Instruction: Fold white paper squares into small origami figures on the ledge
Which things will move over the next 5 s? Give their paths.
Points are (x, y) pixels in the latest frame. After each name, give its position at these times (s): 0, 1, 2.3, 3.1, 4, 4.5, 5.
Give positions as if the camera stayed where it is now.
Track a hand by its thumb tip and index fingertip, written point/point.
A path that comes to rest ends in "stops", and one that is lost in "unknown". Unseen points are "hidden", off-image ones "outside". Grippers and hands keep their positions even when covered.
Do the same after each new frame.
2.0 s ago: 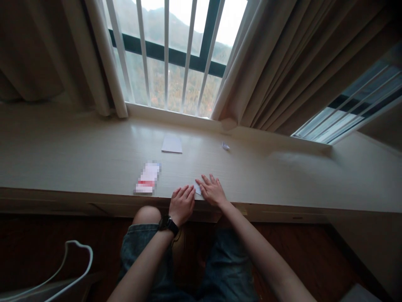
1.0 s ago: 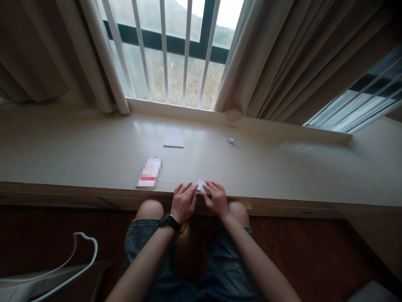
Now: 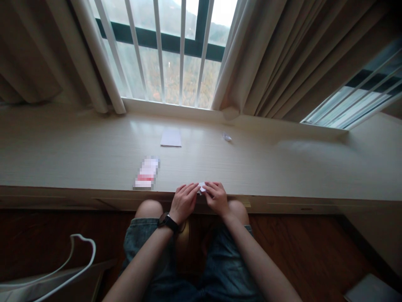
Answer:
left hand: (196, 194)/(203, 187) (199, 185)/(201, 187) (200, 180)/(201, 181) (201, 181)/(201, 183) (199, 189)/(204, 183) (198, 191)/(202, 183) (197, 191)/(201, 185)
right hand: (205, 191)/(202, 186) (211, 187)/(208, 185) (210, 182)/(209, 180) (210, 182)/(205, 180) (209, 183)/(205, 180) (208, 191)/(202, 183) (202, 195)/(199, 185)

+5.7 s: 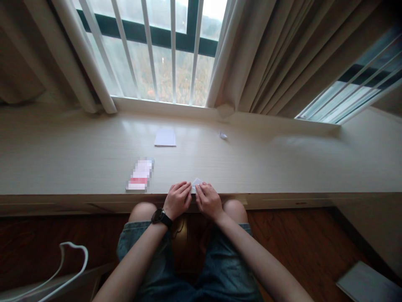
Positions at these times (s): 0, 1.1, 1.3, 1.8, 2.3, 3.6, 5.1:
folded white origami paper: (195, 185) (197, 185) (197, 183) (196, 186) (196, 193) (194, 179) (194, 182)
left hand: (190, 194)/(195, 187) (192, 197)/(197, 188) (192, 197)/(198, 188) (190, 199)/(197, 191) (190, 198)/(196, 195) (194, 180)/(193, 180) (191, 181)/(192, 180)
right hand: (198, 196)/(195, 186) (197, 196)/(195, 186) (198, 197)/(195, 187) (200, 194)/(195, 189) (206, 199)/(197, 191) (195, 179)/(195, 180) (198, 182)/(196, 178)

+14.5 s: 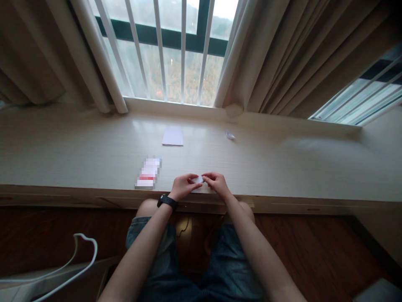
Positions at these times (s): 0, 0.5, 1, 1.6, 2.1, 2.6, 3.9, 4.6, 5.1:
left hand: (202, 184)/(198, 178) (202, 184)/(199, 178) (203, 185)/(199, 180) (201, 183)/(199, 179) (201, 184)/(201, 176) (201, 182)/(199, 179) (203, 186)/(199, 178) (202, 184)/(197, 186) (203, 184)/(198, 188)

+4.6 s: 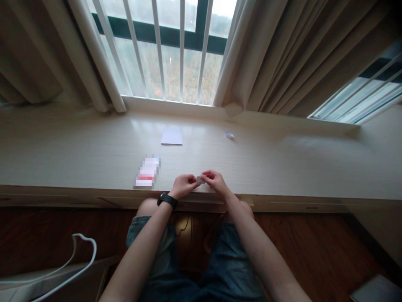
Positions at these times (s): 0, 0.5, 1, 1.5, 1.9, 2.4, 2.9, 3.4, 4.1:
left hand: (201, 183)/(196, 185) (202, 183)/(198, 187) (201, 183)/(197, 188) (201, 181)/(197, 186) (200, 181)/(197, 183) (197, 179)/(197, 181) (197, 177)/(196, 178) (198, 179)/(196, 180) (189, 175)/(192, 174)

